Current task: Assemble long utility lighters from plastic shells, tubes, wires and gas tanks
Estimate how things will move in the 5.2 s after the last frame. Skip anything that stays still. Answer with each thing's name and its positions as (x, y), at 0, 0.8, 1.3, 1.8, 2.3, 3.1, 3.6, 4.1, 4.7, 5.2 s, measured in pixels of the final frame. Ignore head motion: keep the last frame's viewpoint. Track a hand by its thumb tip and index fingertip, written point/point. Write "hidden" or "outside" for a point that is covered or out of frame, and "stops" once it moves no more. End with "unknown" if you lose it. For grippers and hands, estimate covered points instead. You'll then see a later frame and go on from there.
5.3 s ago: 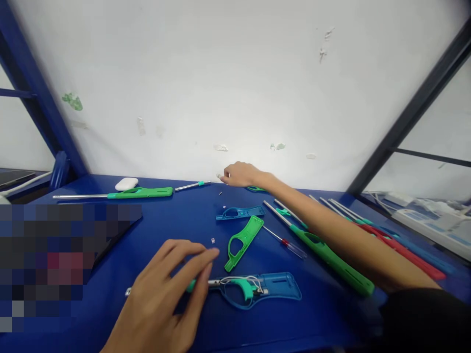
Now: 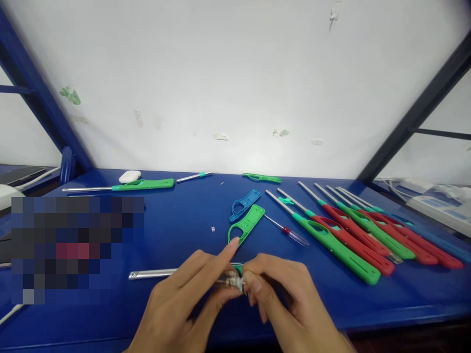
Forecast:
clear gas tank: (233, 281) (222, 272) (229, 275) (293, 224) (283, 260) (279, 263) stops
open blue lighter with metal tube and wires: (233, 269) (233, 269) (233, 269) (233, 269) (233, 269) (247, 278) (248, 276) (249, 275) (252, 274) (247, 273)
right hand: (245, 272)/(251, 310) (229, 294)/(229, 280) (235, 283)/(228, 277) (304, 226)/(288, 224) (292, 242)/(281, 259) (286, 248)/(276, 262) stops

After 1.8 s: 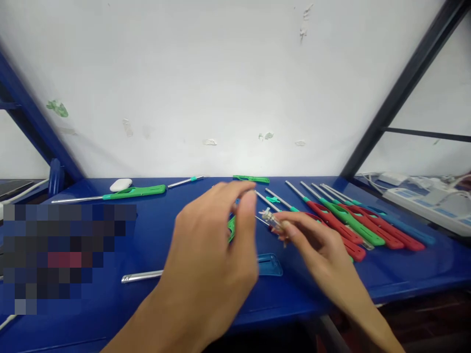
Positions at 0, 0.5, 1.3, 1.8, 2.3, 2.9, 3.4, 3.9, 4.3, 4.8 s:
clear gas tank: (273, 222) (266, 255) (263, 258) (263, 259) (264, 258) (265, 259) (264, 258) (263, 255) stops
open blue lighter with metal tube and wires: (263, 265) (263, 265) (232, 274) (234, 273) (236, 272) (238, 271) (232, 269) (232, 272) stops
left hand: (252, 199)/(259, 196) (234, 241)/(242, 253) (234, 259)/(231, 263) (231, 263)/(231, 265) (229, 258)/(231, 268) (236, 258)/(236, 274) (239, 254)/(233, 267) (243, 254)/(245, 264) stops
right hand: (281, 223)/(270, 222) (273, 238)/(266, 255) (269, 244)/(262, 258) (270, 246)/(262, 259) (270, 246)/(262, 259) (270, 245)/(262, 259) (270, 246)/(262, 259) (269, 245)/(260, 255) (269, 244)/(260, 253) (269, 244)/(259, 250)

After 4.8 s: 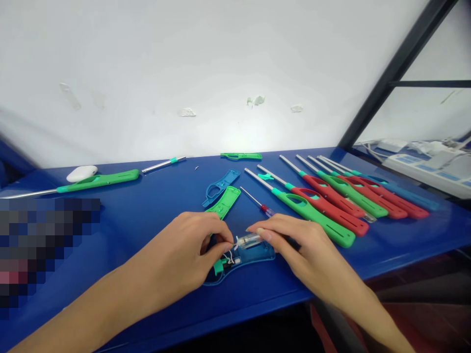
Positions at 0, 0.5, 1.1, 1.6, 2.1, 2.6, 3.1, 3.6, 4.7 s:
clear gas tank: (251, 240) (251, 240) (251, 240) (249, 240) (250, 240) (249, 240) (249, 240) (254, 240) (248, 253)
open blue lighter with metal tube and wires: (216, 268) (217, 268) (216, 268) (217, 268) (217, 268) (217, 268) (217, 269) (218, 269) (201, 264)
left hand: (229, 241)/(232, 255) (229, 240)/(232, 255) (230, 240)/(231, 254) (230, 238)/(232, 253) (231, 240)/(229, 254) (231, 239)/(230, 256) (230, 237)/(231, 252) (231, 237)/(235, 252) (218, 267)/(240, 252)
right hand: (258, 229)/(247, 237) (258, 228)/(247, 237) (259, 230)/(247, 237) (258, 233)/(246, 239) (262, 233)/(248, 237) (263, 233)/(248, 237) (263, 232)/(249, 239) (253, 243)/(247, 237) (254, 248)/(239, 242)

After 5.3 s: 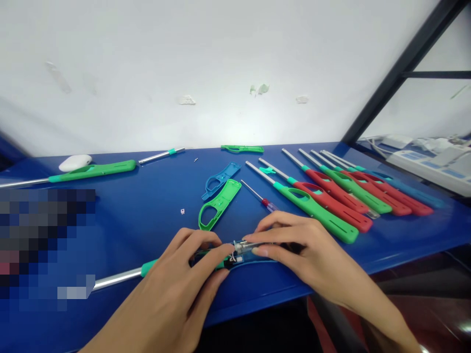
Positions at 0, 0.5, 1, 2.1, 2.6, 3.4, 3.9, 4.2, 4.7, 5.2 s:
right hand: (253, 246)/(239, 244) (255, 243)/(240, 244) (259, 237)/(242, 241) (257, 242)/(242, 248) (264, 235)/(242, 239) (269, 240)/(240, 245) (262, 250)/(238, 242) (267, 246)/(239, 240) (278, 233)/(238, 244) (275, 233)/(236, 244)

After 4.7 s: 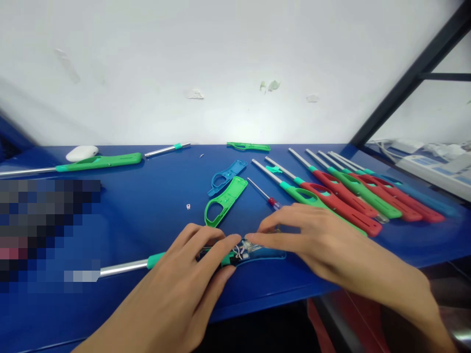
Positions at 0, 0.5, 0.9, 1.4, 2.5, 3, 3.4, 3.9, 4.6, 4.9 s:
open blue lighter with metal tube and wires: (205, 252) (205, 252) (204, 253) (204, 253) (193, 255) stops
left hand: (225, 264)/(244, 243) (224, 264)/(244, 242) (223, 261)/(247, 244) (221, 262)/(248, 251) (174, 263)/(185, 243) (175, 250)/(187, 265) (169, 250)/(188, 266) (161, 254)/(185, 263) (161, 257)/(191, 263) (157, 264)/(194, 261)
right hand: (285, 233)/(244, 242) (283, 232)/(243, 241) (283, 233)/(241, 244) (278, 242)/(238, 246) (263, 264)/(256, 244) (260, 265)/(254, 247) (261, 262)/(254, 248) stops

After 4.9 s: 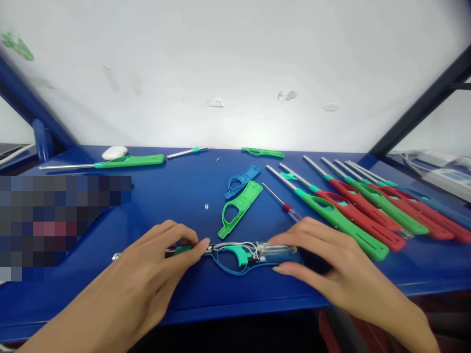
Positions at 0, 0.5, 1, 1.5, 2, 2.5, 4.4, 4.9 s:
left hand: (182, 255)/(214, 256) (201, 245)/(219, 238) (181, 255)/(223, 245) (191, 249)/(224, 255) (193, 252)/(220, 253) (186, 262)/(216, 254) unknown
right hand: (277, 263)/(270, 250) (278, 263)/(270, 250) (278, 263)/(270, 250) (277, 263)/(271, 250) (278, 263)/(271, 250) (278, 263)/(262, 250) (392, 221)/(380, 217) (299, 188)/(286, 181)

